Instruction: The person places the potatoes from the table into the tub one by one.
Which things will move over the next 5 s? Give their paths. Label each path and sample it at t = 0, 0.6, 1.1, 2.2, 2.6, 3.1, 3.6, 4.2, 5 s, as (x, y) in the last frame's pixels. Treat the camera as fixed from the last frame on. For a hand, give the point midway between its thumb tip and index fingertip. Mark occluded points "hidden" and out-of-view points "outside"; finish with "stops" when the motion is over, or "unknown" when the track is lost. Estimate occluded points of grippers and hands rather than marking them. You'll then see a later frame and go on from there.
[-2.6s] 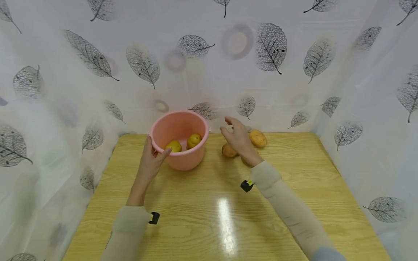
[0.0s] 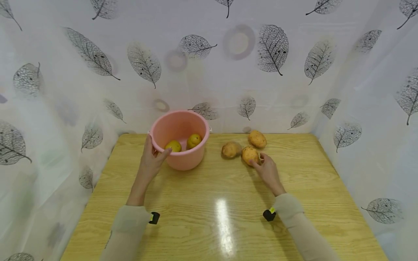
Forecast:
yellow potato: (251, 156) (251, 156) (250, 155) (253, 154) (257, 151) (259, 146) (258, 139) (248, 132) (222, 121)
right hand: (256, 157) (252, 157) (252, 157) (255, 155) (260, 153) (262, 147) (260, 140) (249, 132) (222, 120)

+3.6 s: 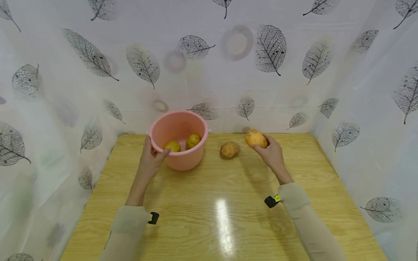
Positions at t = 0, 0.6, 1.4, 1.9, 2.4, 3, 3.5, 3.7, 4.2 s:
yellow potato: (256, 139) (247, 132) (220, 121) (205, 118) (191, 119) (182, 122) (180, 137) stops
right hand: (259, 140) (248, 132) (221, 120) (205, 117) (190, 120) (180, 123) (184, 125) (184, 125) (192, 117)

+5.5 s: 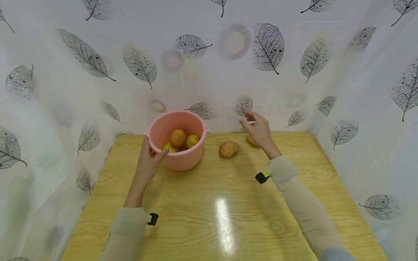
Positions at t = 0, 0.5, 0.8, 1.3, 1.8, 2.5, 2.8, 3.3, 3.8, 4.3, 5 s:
right hand: (242, 116) (260, 119) (266, 122) (264, 130) (263, 136) (260, 138) (259, 138) (258, 138) (257, 139) (258, 140) (260, 139)

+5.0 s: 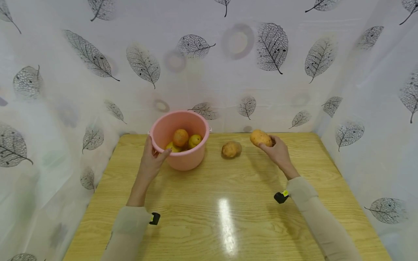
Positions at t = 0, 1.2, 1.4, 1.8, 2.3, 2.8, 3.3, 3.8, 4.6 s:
oblong yellow potato: (261, 138) (242, 126) (235, 126) (220, 125) (201, 128) (190, 132) (186, 133) (179, 148) (179, 148)
right hand: (263, 140) (245, 126) (236, 125) (221, 126) (202, 128) (190, 131) (187, 133) (188, 137) (204, 127)

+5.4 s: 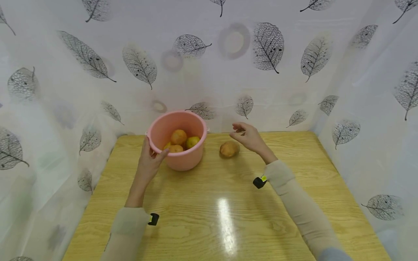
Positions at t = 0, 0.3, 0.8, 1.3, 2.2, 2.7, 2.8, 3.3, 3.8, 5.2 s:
brownish potato: (229, 149) (229, 149) (229, 149) (228, 148) (228, 147) (225, 146) (224, 146) (224, 146) (227, 146) (223, 124)
right hand: (231, 129) (235, 134) (235, 141) (234, 144) (233, 148) (230, 150) (229, 150) (229, 149) (232, 150) (233, 129)

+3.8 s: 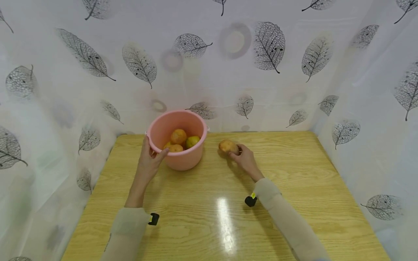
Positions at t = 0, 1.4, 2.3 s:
brownish potato: (229, 147) (230, 126) (208, 115)
right hand: (232, 150) (234, 129) (212, 119)

